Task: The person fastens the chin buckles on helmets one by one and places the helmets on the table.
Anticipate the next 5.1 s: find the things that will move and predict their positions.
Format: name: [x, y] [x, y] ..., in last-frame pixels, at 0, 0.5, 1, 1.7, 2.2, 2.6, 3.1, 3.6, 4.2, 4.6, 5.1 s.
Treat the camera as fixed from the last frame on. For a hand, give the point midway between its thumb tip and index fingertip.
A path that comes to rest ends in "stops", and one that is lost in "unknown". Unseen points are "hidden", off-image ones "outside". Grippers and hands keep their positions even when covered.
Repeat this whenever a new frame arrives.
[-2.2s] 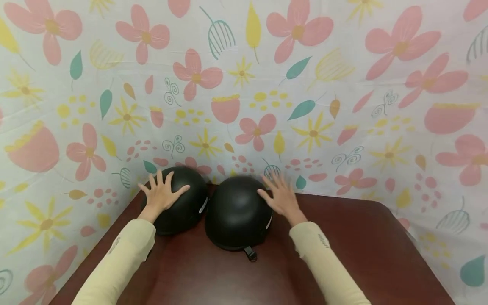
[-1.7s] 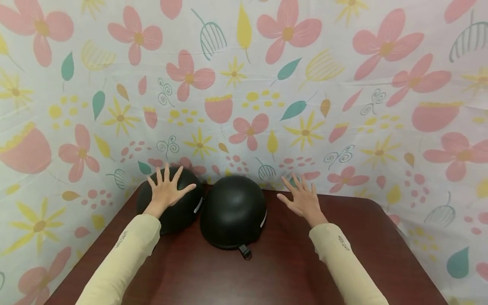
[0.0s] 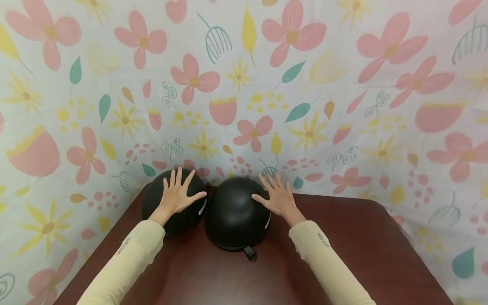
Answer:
left hand: [207, 181] [224, 190] [233, 197] [231, 198] [229, 199] [228, 200] [227, 205] [229, 203] [229, 198] [232, 197] [241, 197]

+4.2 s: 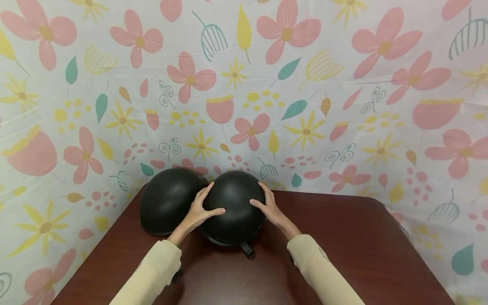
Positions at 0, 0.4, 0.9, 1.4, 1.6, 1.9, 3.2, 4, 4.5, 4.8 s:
black helmet with chin strap: [233, 208] [235, 206] [240, 205] [243, 204] [244, 204] [244, 203] [250, 198] [252, 200] stops
left hand: [227, 196] [230, 195] [238, 195] [245, 193] [248, 194] [248, 195] [248, 205] stops
right hand: [264, 191] [267, 191] [275, 195] [274, 194] [265, 189] [264, 190] [272, 198] [262, 175] stops

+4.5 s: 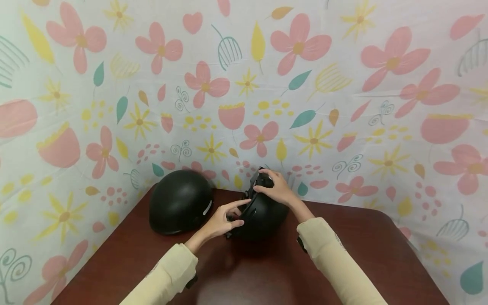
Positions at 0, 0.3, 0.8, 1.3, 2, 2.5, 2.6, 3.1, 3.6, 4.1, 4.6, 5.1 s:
left hand: [256, 211] [256, 210] [256, 209] [257, 211] [262, 214] [253, 214] [251, 213] [248, 210] [240, 201] [227, 186] [227, 183] [231, 185]
right hand: [265, 179] [267, 179] [275, 183] [282, 190] [293, 199] [297, 208] [297, 207] [298, 206] [296, 194] [276, 185] [256, 188] [243, 194]

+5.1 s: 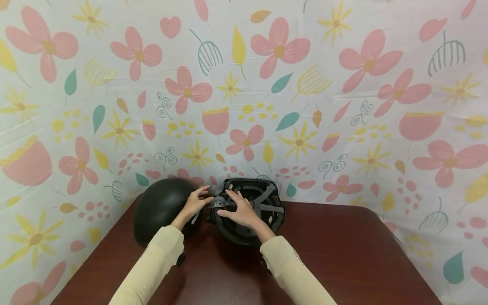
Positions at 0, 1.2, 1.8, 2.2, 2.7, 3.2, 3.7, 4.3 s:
left hand: [219, 192] [222, 200] [223, 203] [219, 200] [213, 197] stops
right hand: [231, 200] [224, 207] [225, 211] [230, 212] [234, 210] [236, 215] [240, 221] [237, 219]

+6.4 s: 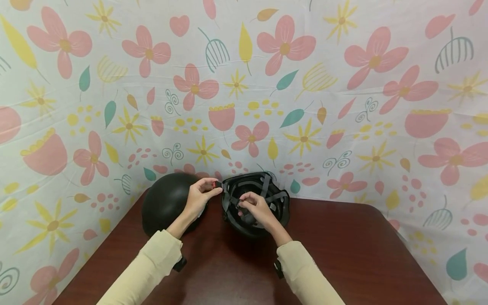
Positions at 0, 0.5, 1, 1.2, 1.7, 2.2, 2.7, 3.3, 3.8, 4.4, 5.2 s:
left hand: [228, 185] [235, 192] [236, 202] [237, 204] [239, 210] [241, 212] [249, 215] [253, 215] [250, 207] [244, 206] [241, 205]
right hand: [248, 201] [250, 197] [247, 199] [246, 201] [247, 204] [248, 208] [255, 213] [255, 214] [252, 209] [264, 202] [268, 204]

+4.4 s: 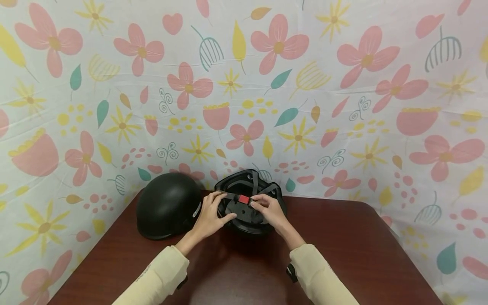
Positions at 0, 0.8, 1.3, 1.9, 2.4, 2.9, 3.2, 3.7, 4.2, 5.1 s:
right hand: [259, 201] [263, 203] [272, 198] [286, 194] [287, 198] [290, 201] [291, 203] [290, 209] [286, 215] [282, 220]

